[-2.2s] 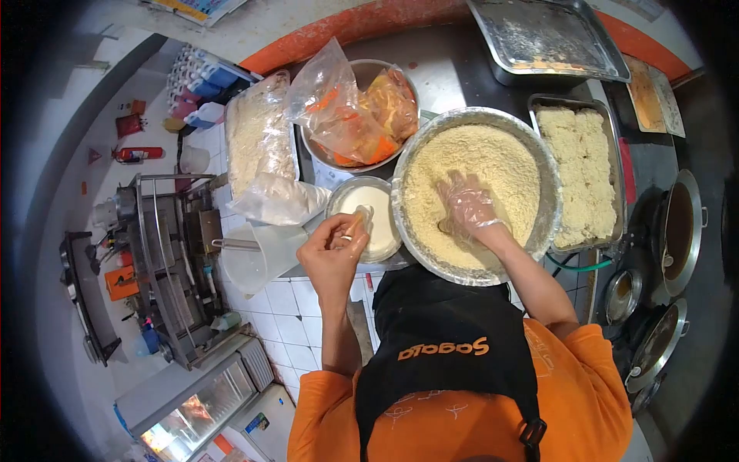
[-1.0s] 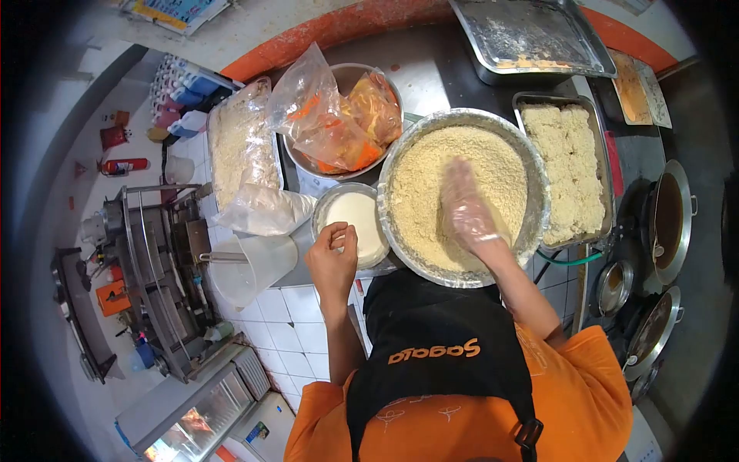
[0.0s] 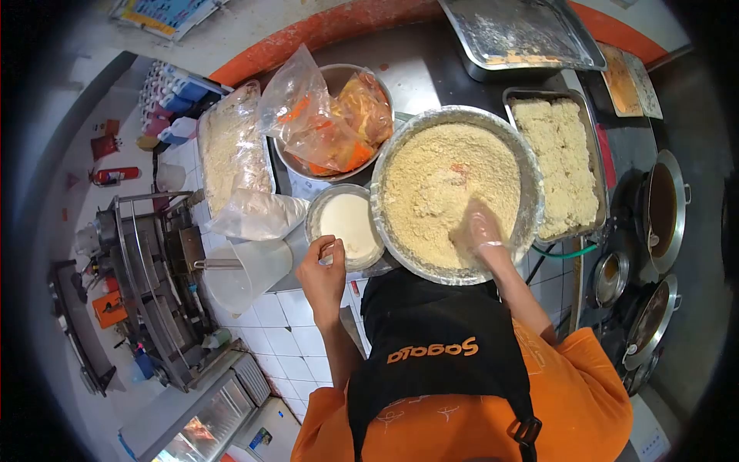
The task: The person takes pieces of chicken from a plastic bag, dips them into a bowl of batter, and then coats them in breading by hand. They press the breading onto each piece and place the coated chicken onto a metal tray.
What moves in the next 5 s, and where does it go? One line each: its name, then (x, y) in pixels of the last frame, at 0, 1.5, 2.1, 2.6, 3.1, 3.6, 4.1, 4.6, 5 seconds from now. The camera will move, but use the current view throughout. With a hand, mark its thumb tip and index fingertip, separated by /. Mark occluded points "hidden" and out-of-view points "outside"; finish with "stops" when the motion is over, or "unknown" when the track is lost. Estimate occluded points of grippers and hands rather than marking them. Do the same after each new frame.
clear plastic bag with orange marinade: (308, 115) (291, 112) (287, 115) (288, 134) (280, 123) (336, 104) stops
chicken piece: (457, 180) (464, 176) (557, 132) (534, 111) (537, 114) (537, 114) hidden hidden hidden
chicken piece: hidden hidden hidden hidden hidden (277, 113) (356, 197) (354, 222) (367, 226)
left hand: (337, 242)/(330, 239) (311, 142)/(311, 139) (320, 146)/(317, 142) (337, 152)/(334, 143) (295, 148)/(309, 124) (267, 114)/(267, 103) (344, 184)/(351, 178) (341, 196)/(354, 215) (340, 211)/(357, 225)
right hand: (449, 233)/(469, 208) (451, 168)/(453, 159) (570, 126)/(560, 122) (541, 106)/(545, 110) (572, 144)/(575, 139) (477, 143)/(477, 115) (363, 203)/(362, 186) (355, 192)/(372, 205) (372, 172)/(383, 204)

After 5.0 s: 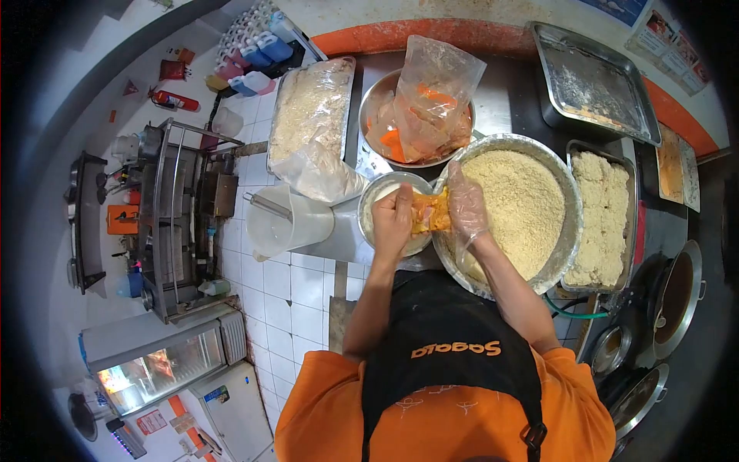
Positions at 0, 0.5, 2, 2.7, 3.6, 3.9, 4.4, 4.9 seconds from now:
chicken piece: (430, 211) (382, 209) (382, 212) (494, 203) hidden hidden (497, 202) (497, 202)
left hand: (412, 188)/(421, 207) (393, 210)/(383, 197) (384, 211)/(372, 209) (480, 211)/(463, 212) (401, 209)/(395, 212) (388, 218)/(383, 219) (392, 215)/(386, 216) (398, 217)/(392, 218)
right hand: (450, 165)/(447, 198) (462, 188)/(458, 179) (480, 218)/(485, 165) (519, 237)/(533, 225) (506, 209)/(507, 184) (500, 202)/(522, 192) (497, 229)/(516, 207) (486, 251)/(503, 246)

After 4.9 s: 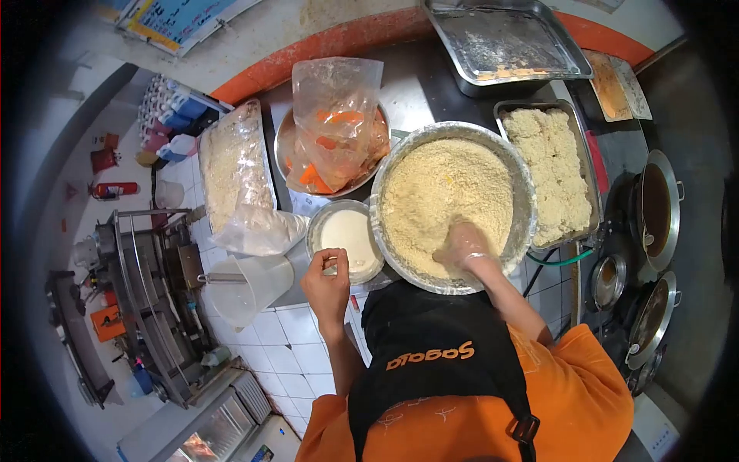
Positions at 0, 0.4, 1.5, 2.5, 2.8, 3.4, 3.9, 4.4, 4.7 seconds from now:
clear plastic bag with orange marinade: (334, 122) (334, 122) (334, 122) (336, 111) (322, 119) (296, 129) (270, 139) (309, 141) (299, 142)
chicken piece: (441, 191) (466, 176) (539, 132) hidden hidden hidden hidden hidden hidden
chicken piece: hidden hidden hidden hidden hidden hidden hidden (268, 110) (328, 143)
left hand: (342, 252)/(338, 254) (342, 254)/(337, 255) (335, 262)/(331, 264) (345, 149)/(350, 137) (334, 137)/(339, 134) (311, 162)/(313, 158) (313, 163)/(326, 154) (267, 123)/(268, 117) (326, 160)/(327, 154)
right hand: (444, 248)/(459, 236) (442, 216)/(436, 184) (565, 124)/(555, 122) (568, 122)/(577, 118) (580, 144)/(583, 139) (486, 140)/(483, 125) (326, 171)/(320, 155) (339, 157)/(343, 146) (329, 161)/(329, 148)

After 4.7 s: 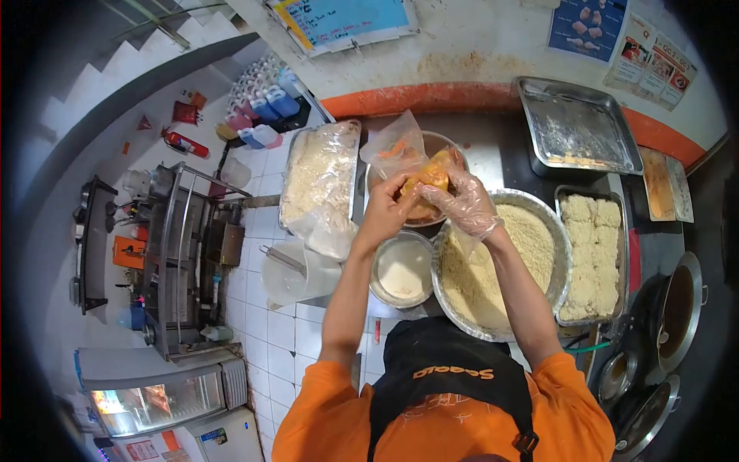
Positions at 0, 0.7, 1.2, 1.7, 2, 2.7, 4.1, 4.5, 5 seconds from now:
chicken piece: (428, 176) (430, 231) (428, 244) (434, 249) (429, 250) (436, 256) (425, 267) (428, 265) (431, 270)
left hand: (422, 188)/(423, 184) (416, 237)/(410, 229) (411, 243)/(404, 223) (417, 256)/(414, 230) (420, 248)/(417, 227) (426, 261)/(426, 257) (429, 256)/(435, 262) (423, 253)/(434, 255) (430, 262)/(437, 268)
right hand: (427, 188)/(427, 180) (433, 236)/(429, 220) (439, 262)/(440, 244) (449, 258)/(449, 258) (451, 252)/(453, 239) (451, 254)/(443, 238) (442, 267)/(431, 245) (439, 256)/(431, 240) (442, 254)/(436, 262)

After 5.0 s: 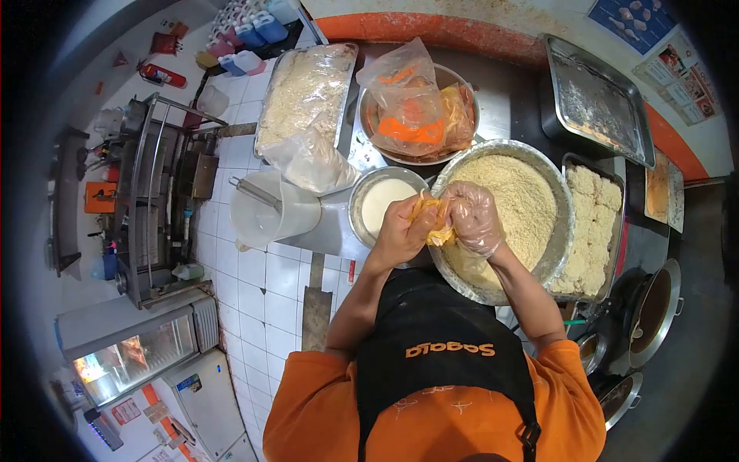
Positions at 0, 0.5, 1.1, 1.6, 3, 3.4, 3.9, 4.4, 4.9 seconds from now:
chicken piece: (434, 219) (439, 213) (437, 199) (437, 200) (389, 205) (401, 215) (388, 208) (383, 202) (403, 200)
left hand: (435, 210)/(440, 217) (423, 199)/(431, 208) (413, 194)/(418, 185) (406, 214)/(416, 199) (381, 195)/(379, 186) (399, 237)/(400, 224) (383, 206)/(379, 199) (371, 209)/(363, 198) (389, 201)/(380, 191)
right hand: (449, 203)/(440, 210) (452, 187)/(442, 196) (458, 190)/(444, 185) (458, 184)/(444, 183) (476, 195)/(469, 174) (534, 200)/(528, 189) (466, 220)/(475, 177) (502, 214)/(499, 195) (471, 241)/(474, 206)

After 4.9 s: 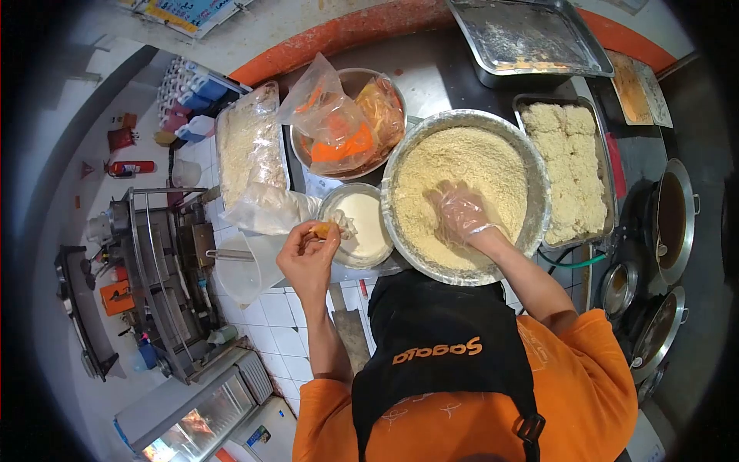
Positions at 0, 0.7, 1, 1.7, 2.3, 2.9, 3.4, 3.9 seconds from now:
chicken piece: (335, 226) (423, 197) (423, 197) (423, 197) (423, 197) (440, 188) (456, 181) (472, 174)
left hand: (333, 228)/(322, 222) (386, 207)/(376, 205) (350, 225)/(346, 225) (342, 239)/(340, 239) (346, 239)/(341, 236) stops
right hand: (443, 227)/(431, 193) (463, 221)/(475, 202) (454, 213)/(466, 203) (446, 185)/(455, 175) (470, 227)/(485, 198) (447, 213)/(458, 196) (472, 186)/(485, 171) (478, 161)/(482, 153)

